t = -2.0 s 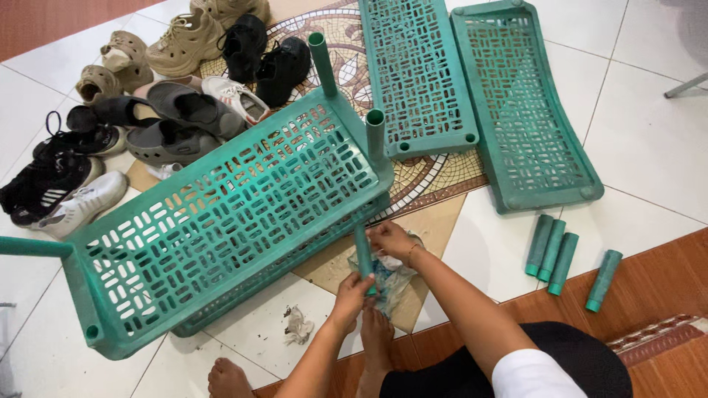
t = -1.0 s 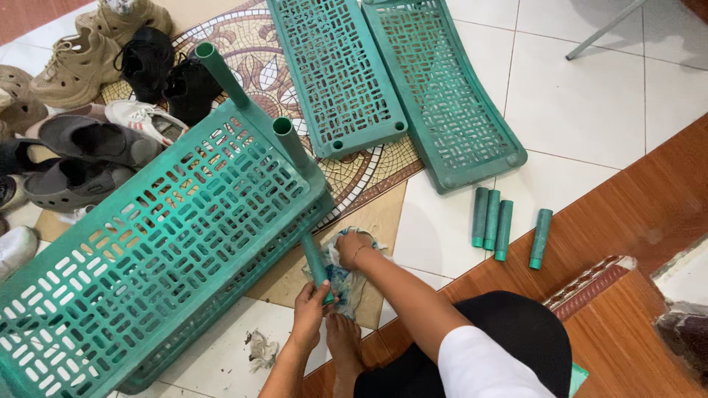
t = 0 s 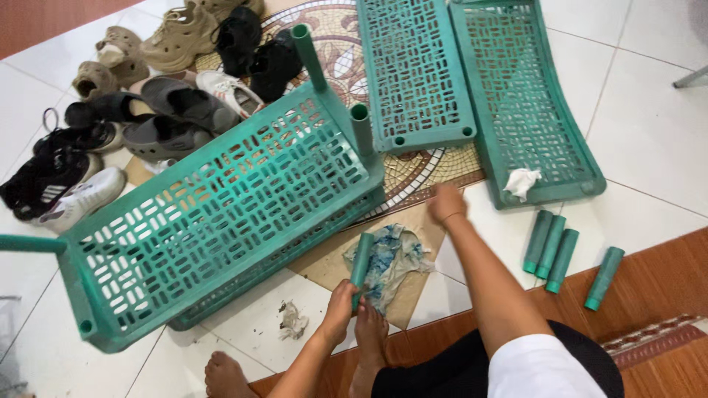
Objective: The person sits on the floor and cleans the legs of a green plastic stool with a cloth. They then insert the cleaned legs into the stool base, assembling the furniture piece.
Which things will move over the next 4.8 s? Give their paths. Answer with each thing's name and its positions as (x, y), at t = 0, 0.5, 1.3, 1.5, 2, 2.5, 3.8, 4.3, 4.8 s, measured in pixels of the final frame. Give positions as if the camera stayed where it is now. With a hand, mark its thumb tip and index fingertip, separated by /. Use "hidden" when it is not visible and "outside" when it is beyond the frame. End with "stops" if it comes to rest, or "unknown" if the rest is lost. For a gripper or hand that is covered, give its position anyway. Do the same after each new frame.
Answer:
green plastic tube leg: (361, 269) (336, 291) (300, 287) (291, 283) (299, 292) (305, 299) (317, 283) (323, 318) (343, 259)
blue-stained white cloth: (386, 263) (364, 288) outside outside (186, 388) (283, 303) (247, 331) (120, 391) outside
left hand: (354, 286)/(360, 291) (328, 313)/(333, 316) (281, 312)/(310, 304) (292, 319)/(309, 311) (305, 330)/(311, 337) (291, 313)/(314, 318) (304, 300)/(316, 293) (300, 313)/(323, 322) (310, 291)/(335, 297)
right hand: (433, 200)/(434, 194) (397, 238)/(399, 236) (303, 316)/(297, 282) (289, 319)/(311, 288) (312, 281)/(323, 272) (368, 245)/(360, 245) (349, 256)/(338, 260) (317, 261)/(303, 264) (314, 299)/(324, 286)

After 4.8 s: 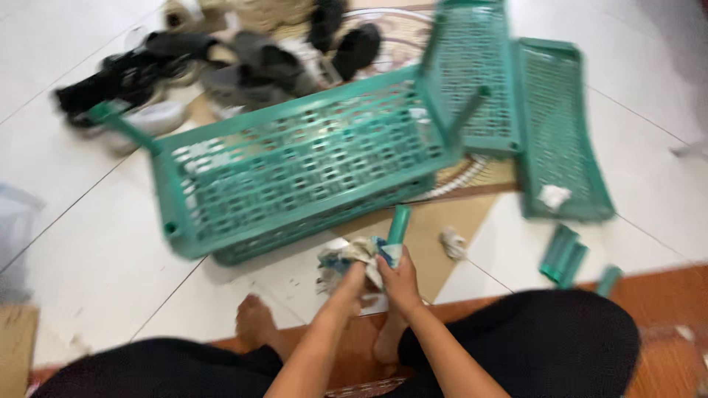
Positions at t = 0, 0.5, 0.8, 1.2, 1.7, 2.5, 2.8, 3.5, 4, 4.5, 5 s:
green plastic tube leg: (396, 232) (372, 241) (402, 242) (445, 216) (623, 253) outside outside (556, 274) (538, 251) (527, 266) (507, 252)
blue-stained white cloth: (354, 262) (391, 268) (404, 294) (450, 264) (643, 327) outside outside (556, 320) (490, 274) (485, 282) (510, 275)
left hand: (362, 254)/(379, 266) (383, 219)/(379, 233) (413, 220)/(401, 236) (454, 188)/(455, 203) (614, 260)/(611, 279) outside outside (564, 265)/(572, 275) (538, 293)/(498, 245) (535, 286)/(502, 255) (497, 268)/(486, 249)
right hand: (376, 256)/(383, 249) (392, 285)/(400, 269) (397, 284)/(401, 260) (448, 256)/(439, 257) (689, 332)/(664, 309) outside outside (619, 278)/(582, 286) (515, 271)/(508, 259) (527, 254)/(503, 261) (504, 275)/(507, 254)

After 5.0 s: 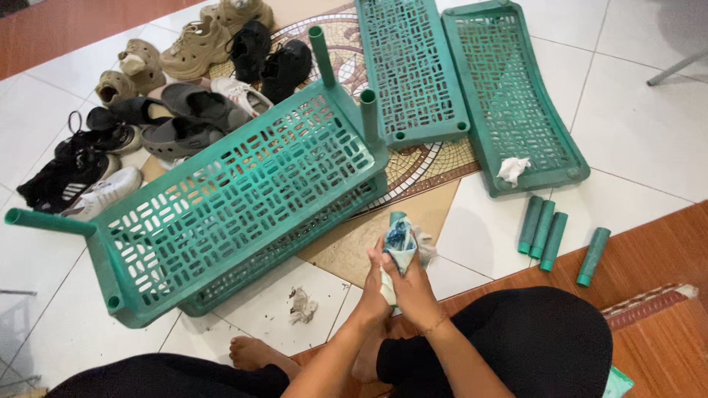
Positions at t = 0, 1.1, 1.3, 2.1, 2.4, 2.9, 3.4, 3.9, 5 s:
green plastic tube leg: (396, 230) (369, 251) (377, 232) (376, 248) (379, 227) (396, 284) (367, 247) (371, 250) (395, 245)
blue-stained white cloth: (398, 252) (423, 229) (377, 266) (410, 229) (372, 250) (394, 249) (446, 232) (426, 260) (450, 249)
left hand: (378, 249)/(384, 231) (359, 251)/(375, 262) (349, 254)/(378, 247) (353, 262)/(347, 237) (369, 268)/(348, 235) (412, 289)/(376, 249) (378, 266)/(368, 252) (362, 255)/(375, 263) (405, 262)/(404, 255)
right hand: (386, 254)/(399, 232) (431, 216)/(415, 218) (361, 263)/(372, 243) (418, 223)/(402, 225) (367, 257)/(365, 255) (407, 228)/(404, 231) (476, 217)/(475, 219) (439, 224)/(459, 223) (494, 185)/(501, 177)

